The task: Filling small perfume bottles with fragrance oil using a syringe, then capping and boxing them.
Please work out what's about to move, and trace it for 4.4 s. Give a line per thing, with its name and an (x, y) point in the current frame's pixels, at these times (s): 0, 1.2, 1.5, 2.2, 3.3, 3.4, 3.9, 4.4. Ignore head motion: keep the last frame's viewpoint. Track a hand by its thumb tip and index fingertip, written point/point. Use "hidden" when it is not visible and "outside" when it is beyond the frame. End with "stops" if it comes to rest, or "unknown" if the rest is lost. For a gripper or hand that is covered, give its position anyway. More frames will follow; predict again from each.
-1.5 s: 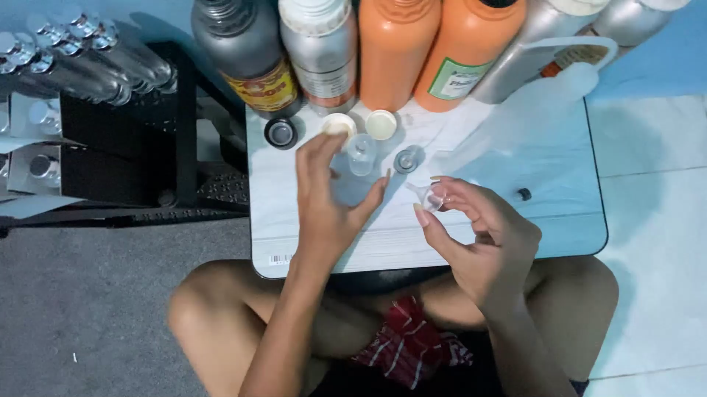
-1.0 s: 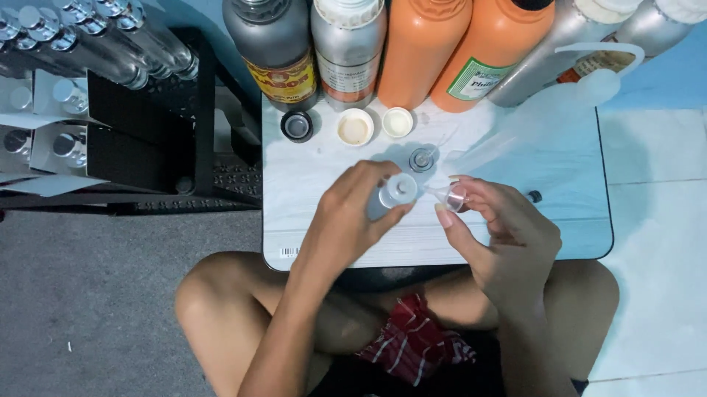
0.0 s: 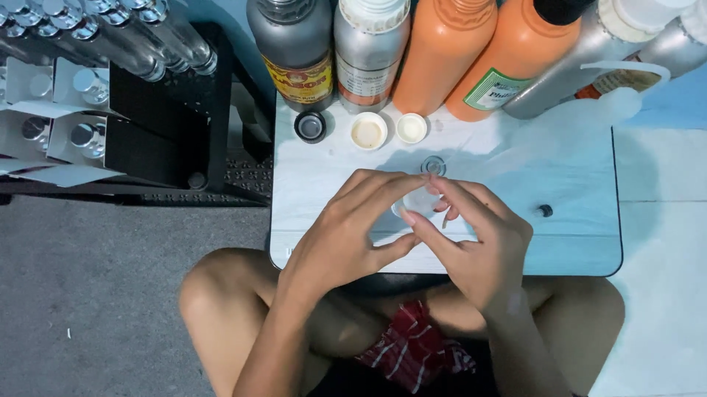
small clear plastic funnel: (419, 203) hidden hidden (425, 157) (415, 207) stops
translucent plastic measuring cylinder: (519, 146) (519, 146) (519, 146) (512, 173) (484, 189) (485, 190) (487, 195) (491, 194)
left hand: (414, 242)/(424, 177) (537, 165)/(587, 104) (602, 188)/(654, 115) (437, 169)/(431, 137) (432, 224)/(418, 186) stops
right hand: (410, 217)/(432, 178) (508, 195)/(485, 184) (552, 196)/(498, 163) (560, 184)/(534, 190) (501, 189)/(484, 181) (499, 191)/(487, 185) (503, 195)/(492, 183) (502, 193)/(493, 183)

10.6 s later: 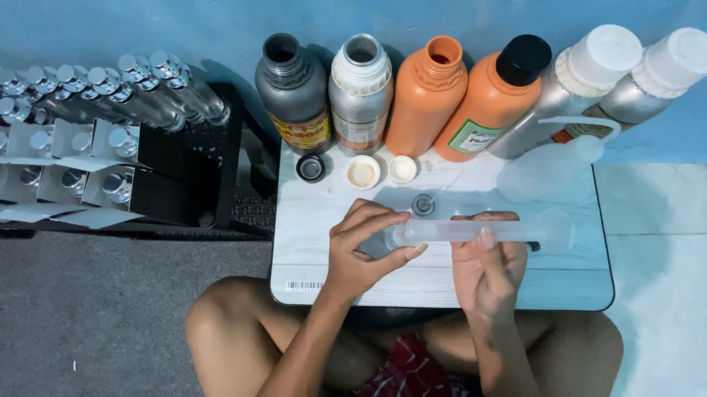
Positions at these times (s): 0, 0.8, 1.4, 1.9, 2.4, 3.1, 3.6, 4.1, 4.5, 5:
right hand: (489, 233)/(491, 223) (489, 235)/(493, 222) (493, 234)/(497, 223) (500, 233)/(504, 222) (501, 231)/(506, 220) (499, 230)/(505, 218) (498, 229)/(504, 216) (496, 230)/(502, 216) (494, 231)/(500, 217) (490, 231)/(496, 220)

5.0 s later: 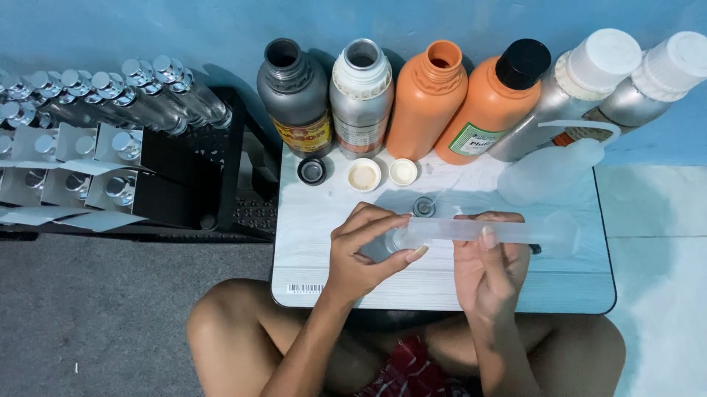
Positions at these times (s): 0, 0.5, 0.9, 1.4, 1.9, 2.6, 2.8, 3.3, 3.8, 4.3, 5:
translucent plastic measuring cylinder: (492, 230) (490, 233) (492, 233) (498, 235) (502, 235) (504, 232) (504, 232) (502, 232) (503, 234) stops

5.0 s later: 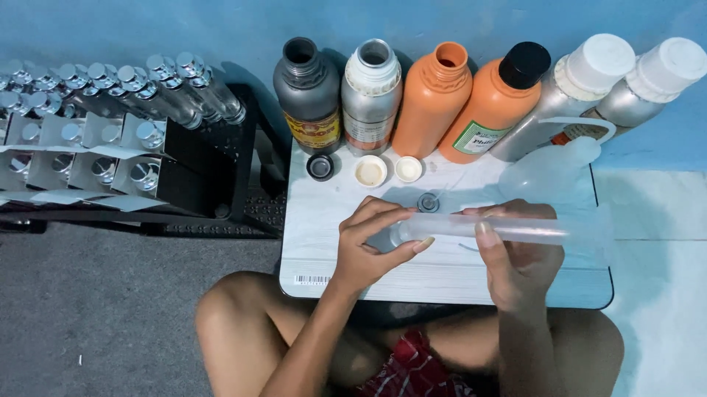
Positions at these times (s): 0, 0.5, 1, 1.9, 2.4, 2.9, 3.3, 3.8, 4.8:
small clear plastic funnel: (409, 230) (410, 226) (412, 227) (411, 220) (417, 220) (396, 211) (486, 266) (468, 212) (456, 190)
translucent plastic measuring cylinder: (508, 229) (515, 222) (500, 232) (510, 241) (537, 241) (533, 218) (553, 199) (540, 188) (538, 204)
left hand: (425, 240)/(413, 211) (422, 245)/(414, 211) (426, 242)/(415, 211) (427, 242)/(415, 211) (431, 243)/(420, 210) (425, 253)/(414, 207) (517, 301)/(515, 265) (502, 240)/(485, 212) (410, 386)/(413, 348)
right hand: (483, 231)/(497, 222) (475, 233)/(500, 218) (472, 225)/(475, 209) (472, 242)/(490, 226) (507, 244)/(528, 225) (571, 225)/(535, 232) (566, 207)/(534, 209) (559, 199)/(521, 197) (439, 343)/(428, 336)

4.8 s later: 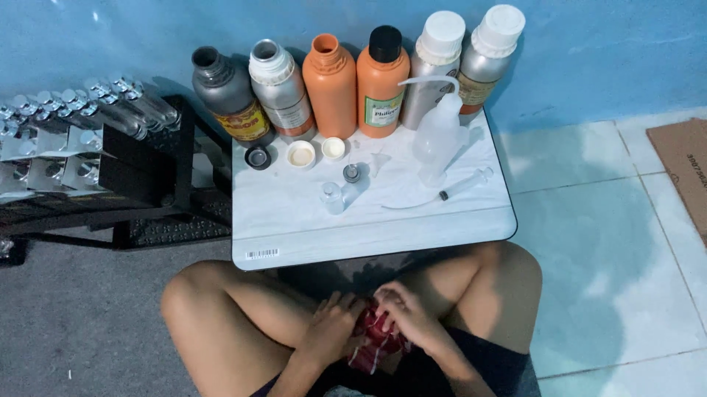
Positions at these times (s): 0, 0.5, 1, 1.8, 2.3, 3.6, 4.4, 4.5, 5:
small clear glass perfume bottle: (333, 197) (333, 197) (333, 197) (339, 204) (329, 206) (320, 200) (315, 199) stops
silver spray pump head: (351, 173) (351, 173) (351, 173) (351, 173) (351, 173) (340, 162) (362, 212) (369, 216) (390, 219)
left hand: (365, 340)/(365, 307) (365, 290)/(367, 302) (378, 331)/(390, 356) (339, 226)/(328, 186) (338, 220)/(323, 186) (335, 205)/(326, 163) (342, 216)/(336, 212) (345, 222)/(343, 213) (295, 192)/(303, 194)
right hand: (384, 297)/(378, 295) (369, 320)/(367, 297) (379, 313)/(353, 303) (396, 326)/(385, 295) (366, 232)/(366, 213) (334, 173)/(337, 147) (350, 237)/(370, 201) (358, 235)/(377, 203) (384, 228)/(396, 204)

